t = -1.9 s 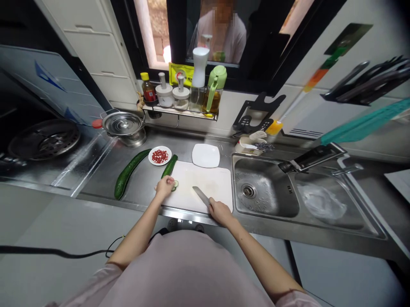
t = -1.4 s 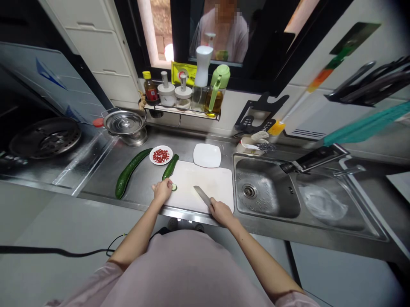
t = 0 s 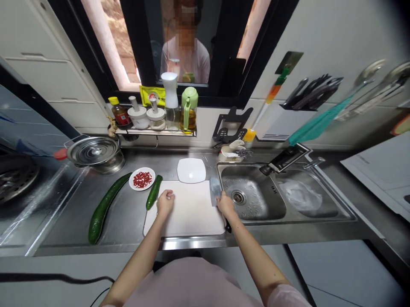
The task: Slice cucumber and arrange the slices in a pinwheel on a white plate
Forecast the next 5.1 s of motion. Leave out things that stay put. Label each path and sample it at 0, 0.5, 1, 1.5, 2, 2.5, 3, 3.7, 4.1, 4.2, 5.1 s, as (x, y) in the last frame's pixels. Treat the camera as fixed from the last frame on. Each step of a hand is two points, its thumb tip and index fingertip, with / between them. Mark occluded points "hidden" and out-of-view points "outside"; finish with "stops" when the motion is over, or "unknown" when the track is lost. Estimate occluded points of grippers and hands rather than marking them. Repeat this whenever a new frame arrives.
square white plate: (192, 171) (192, 171) (192, 170) (191, 170) (192, 180) (186, 201) (186, 203) stops
thin cucumber slice: hidden hidden hidden hidden hidden hidden hidden hidden (159, 212) (159, 213) (174, 209)
left hand: (172, 195)/(172, 192) (177, 178)/(175, 173) (178, 178)/(179, 174) (176, 180)/(177, 176) (175, 188)/(175, 184) (168, 212)/(170, 206) (167, 214)/(170, 209) (161, 210)/(162, 206) (158, 214)/(155, 211) (158, 214)/(156, 212) (173, 210)/(171, 207)
right hand: (218, 197)/(222, 193) (216, 189)/(219, 186) (205, 172)/(206, 172) (207, 175)/(205, 172) (209, 182)/(207, 180) (206, 205)/(205, 201) (206, 208)/(204, 203) (205, 208)/(204, 204) (205, 208)/(203, 204) (205, 208)/(204, 203) (180, 208)/(177, 205)

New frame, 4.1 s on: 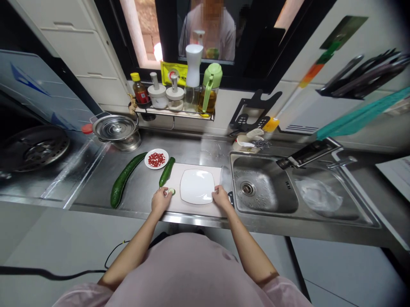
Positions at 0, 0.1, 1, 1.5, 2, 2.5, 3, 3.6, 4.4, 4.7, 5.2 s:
thin cucumber slice: (171, 191) (171, 191) (186, 189) (189, 190) (189, 189) (190, 186) (191, 185) (195, 184) (199, 173) stops
left hand: (170, 192)/(168, 189) (171, 192)/(169, 191) (185, 189)/(184, 187) (190, 191)/(187, 188) (187, 184)/(186, 185) (191, 187)/(186, 180) (193, 185)/(186, 176) (197, 182)/(192, 175) (198, 174)/(197, 168) stops
right hand: (215, 193)/(214, 189) (215, 193)/(215, 189) (192, 189)/(190, 185) (192, 190)/(191, 192) (194, 187)/(192, 189) (194, 189)/(193, 190) (194, 187)/(194, 191) (197, 186)/(198, 188) (199, 175)/(200, 178) stops

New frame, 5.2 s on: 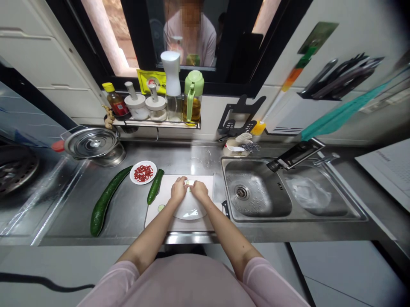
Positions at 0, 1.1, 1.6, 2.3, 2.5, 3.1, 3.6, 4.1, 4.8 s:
thin cucumber slice: hidden hidden hidden hidden (160, 208) (161, 209) (176, 201) stops
left hand: (187, 185)/(188, 179) (186, 184)/(187, 180) (161, 191)/(160, 188) (160, 209)/(158, 207) (160, 210)/(158, 207) (160, 208)/(161, 207) (175, 202)/(174, 196) (175, 196)/(176, 192) (178, 202)/(173, 190)
right hand: (192, 186)/(193, 186) (192, 187)/(193, 187) (210, 183)/(210, 184) (213, 204)/(212, 204) (211, 205)/(210, 205) (201, 208)/(201, 207) (180, 201)/(179, 200) (180, 198)/(180, 198) (179, 203)/(182, 204)

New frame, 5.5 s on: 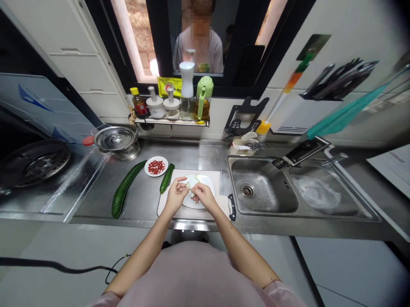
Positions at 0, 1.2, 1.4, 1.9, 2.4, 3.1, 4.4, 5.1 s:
thin cucumber slice: (190, 188) (197, 181) stops
left hand: (190, 187)/(186, 179) (195, 182)/(196, 180) (194, 181)/(196, 179) (194, 181)/(196, 179) (194, 180)/(195, 179) (195, 178)/(194, 177) (175, 194)/(174, 193) (156, 205)/(153, 200)
right hand: (192, 189)/(193, 191) (200, 181)/(202, 181) (200, 179)/(201, 179) (200, 179)/(201, 178) (200, 179)/(202, 178) (205, 178)/(207, 179) (207, 192)/(208, 197) (246, 206)/(249, 204)

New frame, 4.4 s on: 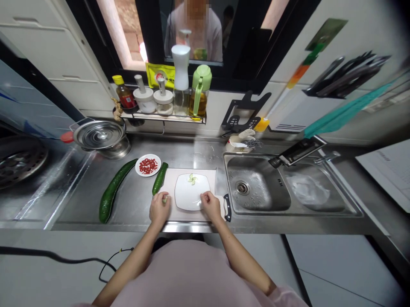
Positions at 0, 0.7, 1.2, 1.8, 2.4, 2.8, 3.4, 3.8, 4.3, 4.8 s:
thin cucumber slice: hidden hidden hidden (167, 198) (185, 192) (188, 193) (189, 193) (190, 191) (198, 194) (205, 190)
left hand: (169, 196)/(168, 194) (148, 207)/(145, 202) (167, 200)/(164, 195) (165, 200)/(165, 198) (186, 195)/(185, 188) (184, 188)/(185, 193) (189, 192)/(188, 194) (191, 191)/(188, 190) (200, 193)/(195, 187) (204, 191)/(203, 186)
right hand: (202, 194)/(203, 198) (242, 207)/(245, 204) (237, 208)/(239, 204) (215, 197)/(214, 194) (187, 194)/(186, 193) (192, 192)/(191, 192) (191, 194)/(191, 194) (192, 192)/(192, 195) (199, 193)/(200, 197) (206, 192)/(206, 195)

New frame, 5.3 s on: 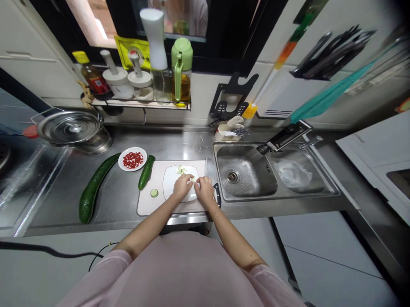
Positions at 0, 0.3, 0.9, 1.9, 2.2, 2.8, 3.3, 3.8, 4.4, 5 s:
thin cucumber slice: hidden hidden hidden hidden hidden hidden (154, 192) (155, 191) (177, 189) (179, 191)
left hand: (192, 182)/(194, 178) (192, 181)/(194, 179) (192, 180)/(192, 179) (192, 179)/(192, 179) (187, 177)/(188, 175) (149, 189)/(148, 187) (153, 193)/(153, 190) (153, 192)/(156, 192) (178, 189)/(177, 186) (178, 184)/(181, 191)
right hand: (196, 182)/(197, 182) (196, 186)/(194, 184) (196, 185)/(193, 183) (196, 185)/(193, 183) (200, 184)/(198, 179) (201, 183)/(198, 179) (195, 186)/(192, 182) (192, 187)/(189, 184) (179, 189)/(178, 188) (182, 189)/(181, 192)

